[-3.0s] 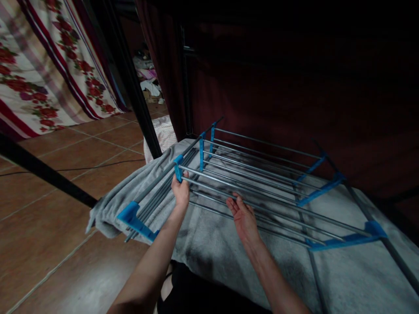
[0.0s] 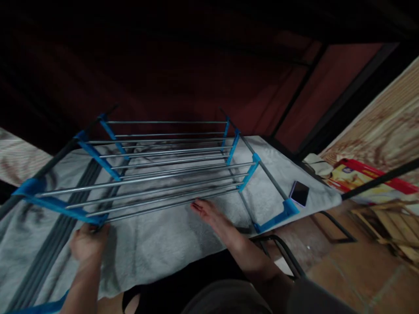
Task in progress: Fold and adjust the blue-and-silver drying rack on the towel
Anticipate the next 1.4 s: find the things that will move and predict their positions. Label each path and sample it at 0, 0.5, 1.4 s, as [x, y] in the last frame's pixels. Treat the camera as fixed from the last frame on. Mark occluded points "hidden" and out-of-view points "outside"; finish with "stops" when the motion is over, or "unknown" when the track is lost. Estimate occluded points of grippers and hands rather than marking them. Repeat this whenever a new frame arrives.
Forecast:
blue-and-silver drying rack: [174, 170] [171, 175] [184, 177]

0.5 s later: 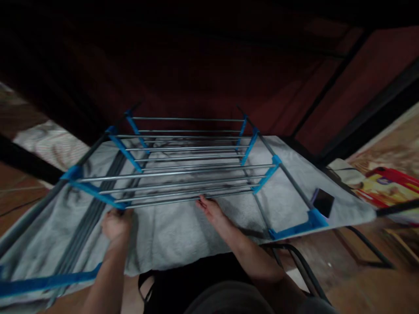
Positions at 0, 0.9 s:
blue-and-silver drying rack: [187, 170] [198, 174]

